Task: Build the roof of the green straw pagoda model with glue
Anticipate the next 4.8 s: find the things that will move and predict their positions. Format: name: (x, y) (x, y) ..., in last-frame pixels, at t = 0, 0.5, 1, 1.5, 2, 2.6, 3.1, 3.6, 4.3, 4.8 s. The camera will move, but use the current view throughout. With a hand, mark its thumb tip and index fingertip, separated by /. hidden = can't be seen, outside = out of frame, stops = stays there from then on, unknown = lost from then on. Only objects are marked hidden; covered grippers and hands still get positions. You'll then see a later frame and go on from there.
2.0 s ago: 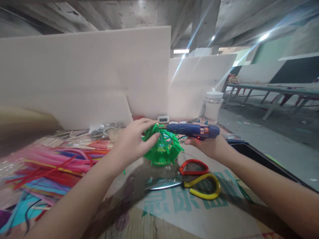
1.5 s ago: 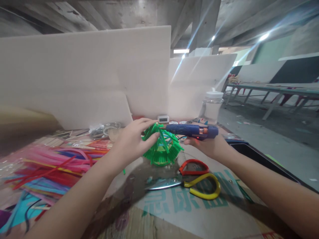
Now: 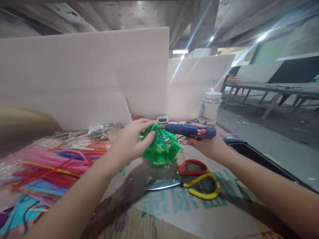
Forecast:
blue hot glue gun: (191, 131) (186, 143) (182, 144) (185, 144) (186, 141) (188, 136) stops
right hand: (179, 137)/(186, 137) (185, 140)/(184, 141) (187, 137)/(185, 139) (185, 140)/(183, 139) (182, 141)/(183, 139) (182, 147)/(178, 139) (178, 148)/(174, 136) (178, 148)/(174, 137) (178, 148)/(180, 142) (179, 148)/(184, 142)

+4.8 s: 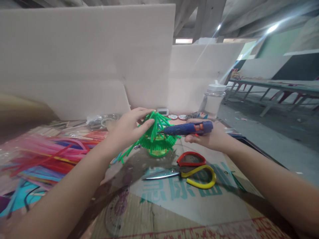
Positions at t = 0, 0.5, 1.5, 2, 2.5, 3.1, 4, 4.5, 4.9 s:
blue hot glue gun: (189, 129) (189, 129) (190, 126) (192, 124) (193, 122) stops
right hand: (180, 140)/(185, 134) (179, 142)/(178, 131) (179, 135)/(180, 128) (180, 133)/(185, 130) (181, 131)/(186, 128) (183, 129)/(191, 132) (184, 130)/(191, 131) (182, 129)/(186, 127) (182, 129)/(187, 128)

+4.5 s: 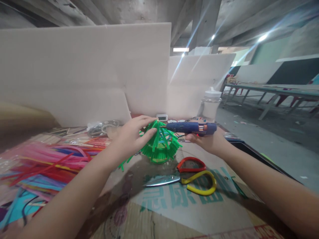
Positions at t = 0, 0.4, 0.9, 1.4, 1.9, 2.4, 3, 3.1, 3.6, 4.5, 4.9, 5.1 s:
blue hot glue gun: (192, 127) (192, 128) (191, 129) (189, 132) (188, 134) (186, 136) (188, 136) (187, 136) (190, 132) (193, 127) (195, 126) (200, 116)
right hand: (180, 136)/(185, 133) (180, 135)/(185, 134) (180, 138)/(184, 136) (178, 141)/(184, 139) (178, 144)/(177, 136) (178, 149)/(174, 135) (179, 148)/(174, 134) (179, 146)/(178, 137) (179, 141)/(185, 137) (181, 135)/(190, 135) (181, 134)/(191, 133) (189, 122)/(190, 130)

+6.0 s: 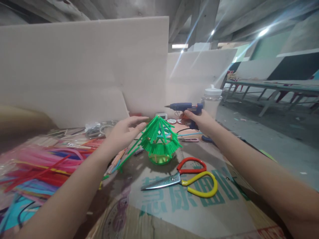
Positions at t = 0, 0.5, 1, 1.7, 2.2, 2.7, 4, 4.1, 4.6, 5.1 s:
blue hot glue gun: (188, 109) (196, 116) (188, 127) (187, 128) (187, 127) (188, 125) (190, 120) (190, 119) (188, 126) (188, 124)
left hand: (148, 124)/(151, 121) (153, 129)/(152, 120) stops
right hand: (183, 111)/(181, 115) (190, 124)/(188, 129) (182, 137)/(179, 131) (180, 138)/(179, 131) (180, 138)/(178, 131) (179, 135)/(177, 130) (181, 127)/(184, 128) (182, 127)/(185, 128) (181, 132)/(186, 128) (182, 130)/(185, 127)

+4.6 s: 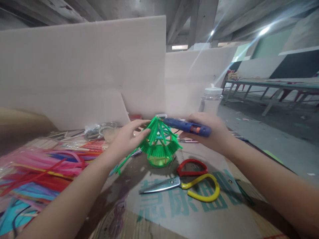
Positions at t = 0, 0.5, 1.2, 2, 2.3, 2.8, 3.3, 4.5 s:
blue hot glue gun: (187, 126) (187, 124) (190, 115) (175, 118) hidden hidden hidden hidden
green straw piece: hidden hidden hidden hidden hidden (116, 126) (169, 133) (173, 135)
left hand: (151, 130)/(152, 122) (151, 130)/(152, 122) (151, 129)/(153, 122) (124, 142)/(125, 145) (126, 162)/(125, 163) (117, 132)/(115, 139) (171, 137)/(170, 143) (157, 123)/(162, 116)
right hand: (180, 133)/(185, 129) (181, 130)/(184, 127) (182, 118)/(189, 131) (170, 123)/(171, 122) (166, 127)/(167, 125) (198, 116)/(198, 117) (167, 142)/(171, 135) (169, 136)/(174, 144)

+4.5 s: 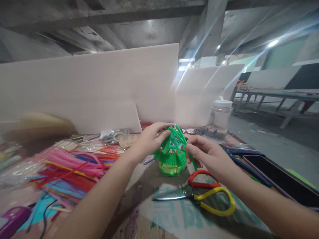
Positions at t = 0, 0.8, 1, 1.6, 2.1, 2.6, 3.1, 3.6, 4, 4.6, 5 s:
green straw pagoda model: (172, 151) (165, 156) (165, 157) (165, 157) (165, 158) (165, 157) (163, 154) (162, 154) (163, 155) stops
green straw piece: (186, 143) (178, 144) (179, 149) (184, 164) (183, 165) (179, 163) (172, 160) (172, 159) (174, 158) (167, 159) (164, 159)
left hand: (170, 132)/(174, 126) (161, 143)/(164, 139) (163, 145)/(166, 138) (165, 146)/(167, 139) (166, 147)/(169, 139) (165, 147)/(169, 139) (157, 139)/(158, 134) (159, 140)/(159, 135) (160, 141)/(161, 136) (158, 140)/(161, 135) (159, 139)/(163, 134)
right hand: (184, 144)/(187, 152) (183, 150)/(181, 147) (183, 149)/(185, 156) (179, 153)/(182, 160) (177, 154)/(180, 161) (173, 156)/(176, 163) (173, 162)/(184, 180) (169, 162)/(172, 170) (166, 158)/(173, 165) (168, 159)/(173, 168) (181, 143)/(179, 144)

